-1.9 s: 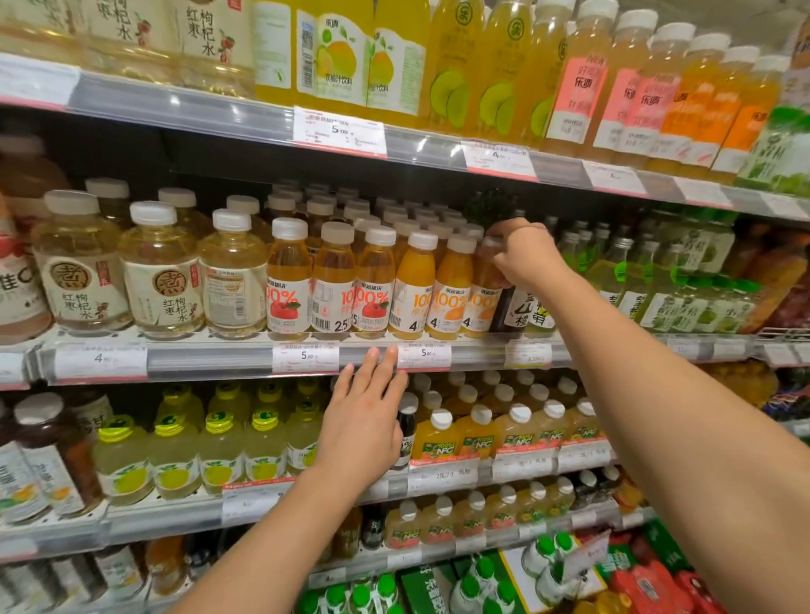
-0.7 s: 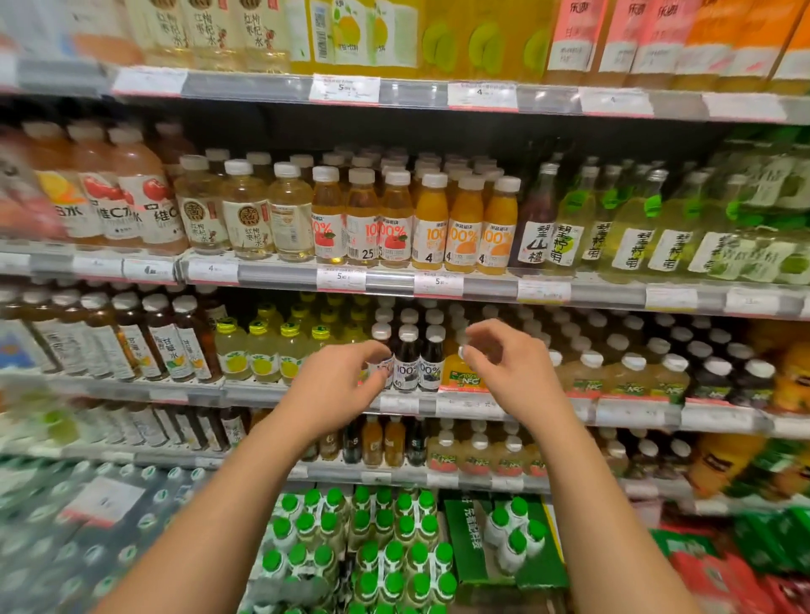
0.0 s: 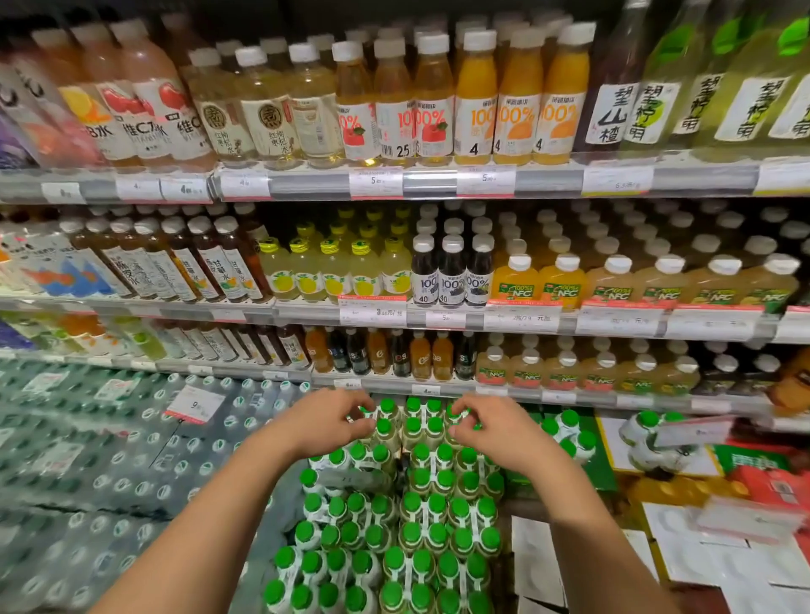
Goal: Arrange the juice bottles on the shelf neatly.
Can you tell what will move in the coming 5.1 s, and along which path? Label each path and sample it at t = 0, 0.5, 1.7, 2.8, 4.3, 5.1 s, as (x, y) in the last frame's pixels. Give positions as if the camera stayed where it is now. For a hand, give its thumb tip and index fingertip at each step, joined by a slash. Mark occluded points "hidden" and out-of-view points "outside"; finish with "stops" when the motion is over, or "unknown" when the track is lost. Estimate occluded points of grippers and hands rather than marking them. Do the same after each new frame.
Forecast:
small dark soda bottle with silver cap: (378, 352) (378, 352) (378, 352) (370, 358) (337, 380) (352, 380)
small orange soda bottle with silver cap: (421, 356) (421, 356) (414, 355) (409, 359) (351, 349) (350, 344)
left hand: (376, 420)/(376, 407) (335, 390)/(342, 383) (339, 356)/(343, 329) (353, 346)/(353, 345) (324, 365)/(322, 354) (344, 362)/(341, 354)
right hand: (450, 426)/(451, 412) (398, 413)/(399, 403) (411, 345)/(426, 347) (412, 361)/(418, 352) (362, 342)/(361, 352) (358, 378)/(361, 364)

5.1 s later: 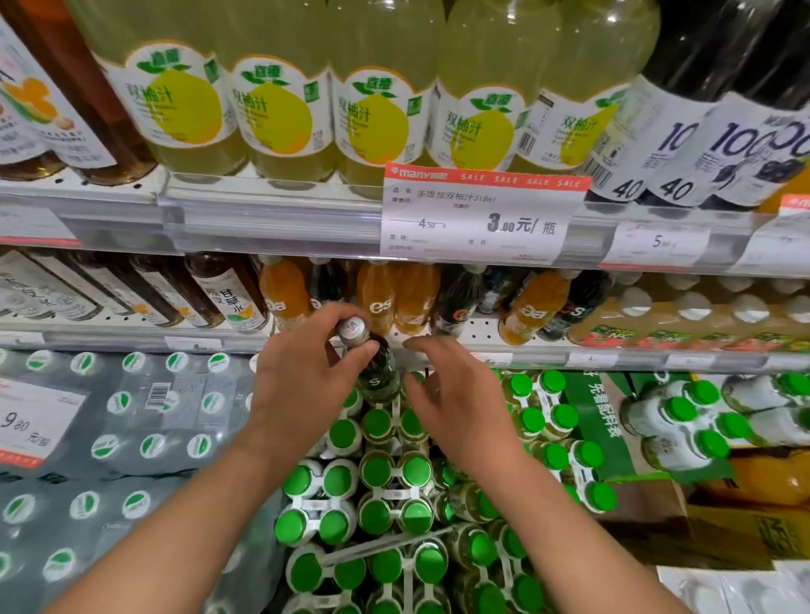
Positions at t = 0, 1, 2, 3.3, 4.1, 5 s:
small dark soda bottle with silver cap: (371, 362) (515, 325) (497, 306) stops
small dark soda bottle with silver cap: (328, 284) (328, 284) (328, 284) (339, 299) (337, 322) (269, 372)
small orange soda bottle with silver cap: (534, 306) (534, 306) (534, 306) (533, 310) (548, 330) (337, 320)
left hand: (377, 345)/(368, 325) (405, 345)/(414, 322) (348, 296)/(334, 269) (331, 297)/(325, 278) (345, 337)/(346, 308) (273, 373)/(259, 346)
right hand: (406, 372)/(405, 338) (497, 341)/(531, 327) (485, 309)/(526, 295) (541, 278)/(568, 291) (560, 335)/(574, 323) (347, 328)/(355, 311)

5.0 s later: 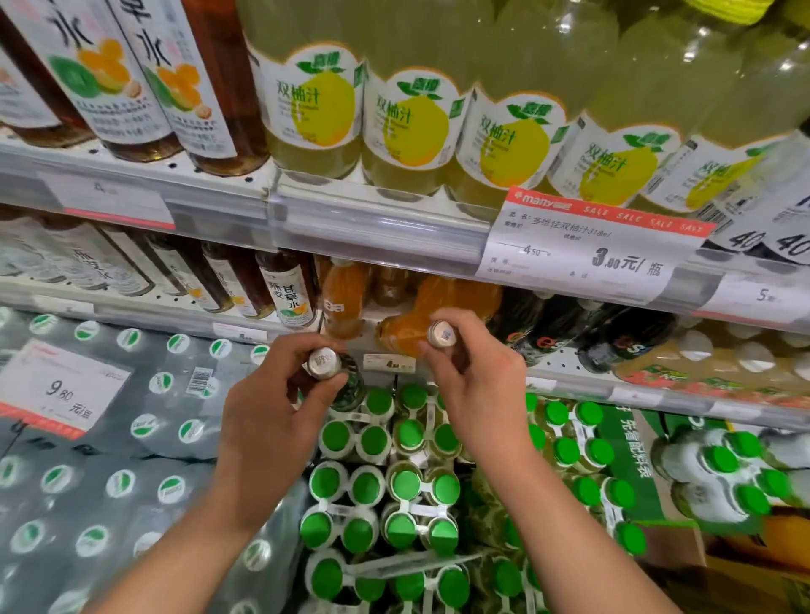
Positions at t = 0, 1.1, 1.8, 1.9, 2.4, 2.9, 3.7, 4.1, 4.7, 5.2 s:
small dark soda bottle with silver cap: (335, 377) (332, 372) (499, 400) (527, 408) (625, 360) (606, 345) (604, 343) (599, 350) stops
small orange soda bottle with silver cap: (413, 334) (383, 307) (394, 306) stops
left hand: (344, 380)/(334, 352) (349, 376)/(338, 347) (511, 402)/(504, 369) (538, 417)/(539, 378) (534, 412)/(543, 361) (518, 420)/(536, 366) (581, 400)/(608, 351) (506, 385)/(538, 293) (673, 357)/(658, 269) unknown
right hand: (420, 342)/(431, 327) (388, 280)/(403, 306) (469, 432)/(481, 389) (503, 436)/(510, 392) (590, 371)/(626, 355) (583, 352)/(630, 344) (589, 363)/(626, 347) (614, 386)/(621, 350) outside unknown

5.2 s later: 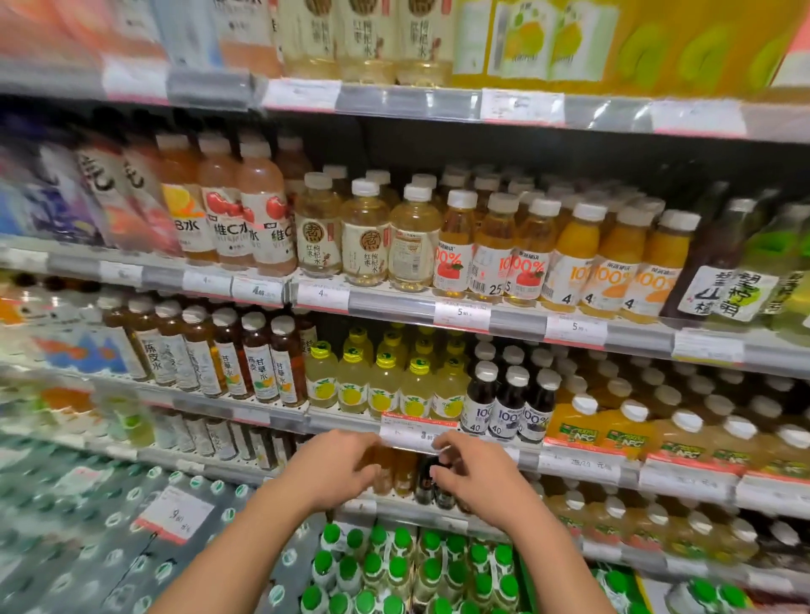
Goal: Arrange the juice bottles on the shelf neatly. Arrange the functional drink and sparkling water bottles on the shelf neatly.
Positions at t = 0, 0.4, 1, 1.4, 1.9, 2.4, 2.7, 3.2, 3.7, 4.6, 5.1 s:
white and blue electrolyte drink bottle with black cap: (190, 32) (190, 32) (190, 32) (190, 32) (190, 32) (190, 32) (190, 32) (190, 32) outside outside (46, 43)
left hand: (381, 466)/(385, 436) (341, 429)/(349, 397) (352, 470)/(394, 416) (347, 527)/(393, 475) (171, 329)/(210, 297) (91, 207)/(110, 155) (93, 147)/(89, 65) (127, 148)/(112, 69) (121, 144)/(113, 69) (124, 151)/(113, 69) (108, 214)/(132, 161)
right hand: (432, 468)/(432, 447) (384, 437)/(386, 412) (396, 511)/(430, 447) (468, 575)/(509, 476) (310, 347)/(320, 312) (177, 217)/(185, 181) (128, 86)/(139, 35) outside outside outside outside

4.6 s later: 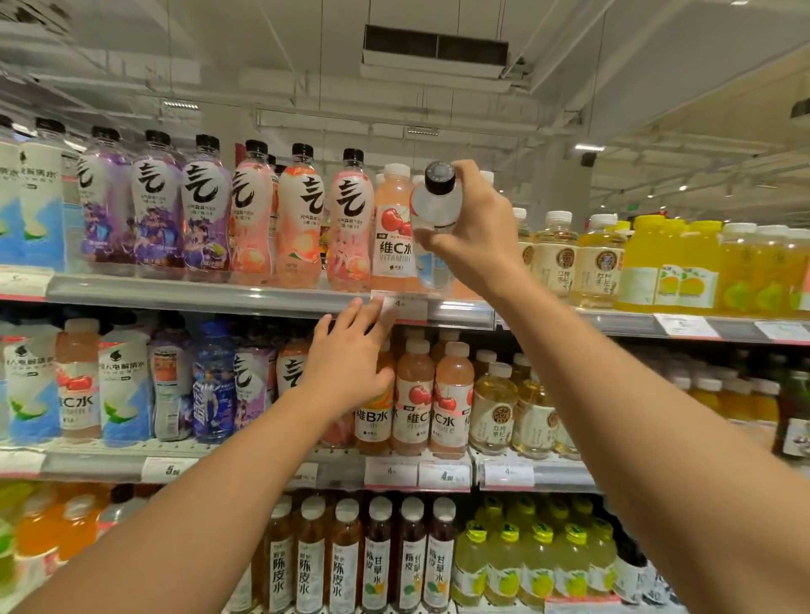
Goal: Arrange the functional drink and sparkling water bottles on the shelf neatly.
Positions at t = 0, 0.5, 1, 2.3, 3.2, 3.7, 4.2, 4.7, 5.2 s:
white and blue electrolyte drink bottle with black cap: (435, 228) (476, 319) (473, 476) (294, 556) (269, 459) (279, 451) (195, 463) (171, 462) (98, 447)
pink vitamin C water bottle with white cap: (78, 380) (78, 380) (78, 380) (78, 380) (78, 380) (78, 380) (78, 380) (80, 381) (37, 395)
left hand: (390, 365)/(392, 303) (409, 429)/(409, 376) (378, 597)/(369, 526) outside/(177, 583) (170, 362)/(167, 319) (158, 368)/(174, 334) (45, 395)/(73, 355) (75, 353)/(79, 337) (29, 374)/(24, 349)
right hand: (412, 235)/(439, 187) (456, 330)/(488, 271) (466, 513)/(494, 426) (266, 569)/(305, 496) (233, 462)/(273, 413) (239, 459)/(278, 408) (160, 469)/(196, 416) (139, 470)/(167, 418) (63, 452)/(96, 403)

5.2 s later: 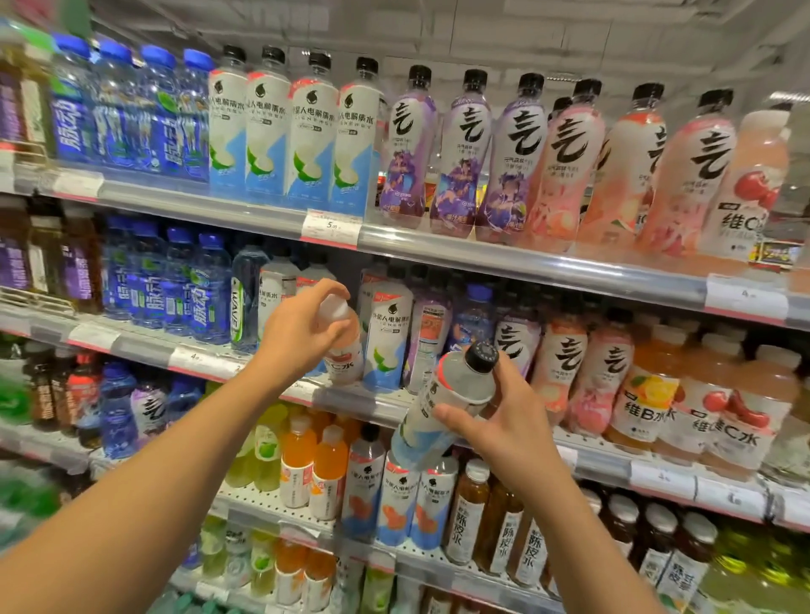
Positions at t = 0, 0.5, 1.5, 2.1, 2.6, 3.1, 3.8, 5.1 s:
white and blue electrolyte drink bottle with black cap: (443, 408) (368, 342) (342, 329) (346, 331) (354, 322) stops
pink vitamin C water bottle with white cap: (339, 339) (279, 358) (272, 390) (279, 389) (312, 385) (437, 420) (718, 461) outside
left hand: (349, 322)/(348, 297) (279, 312)/(271, 289) (280, 345)/(271, 322) (289, 343)/(280, 320) (318, 328)/(304, 307) (451, 341)/(437, 310) (691, 340)/(702, 305) (672, 360)/(672, 289)
right hand: (434, 411)/(455, 367) (354, 339)/(383, 299) (322, 312)/(349, 265) (330, 303)/(358, 286) (357, 318)/(355, 294) (421, 449)/(435, 394) (700, 479)/(717, 449) outside

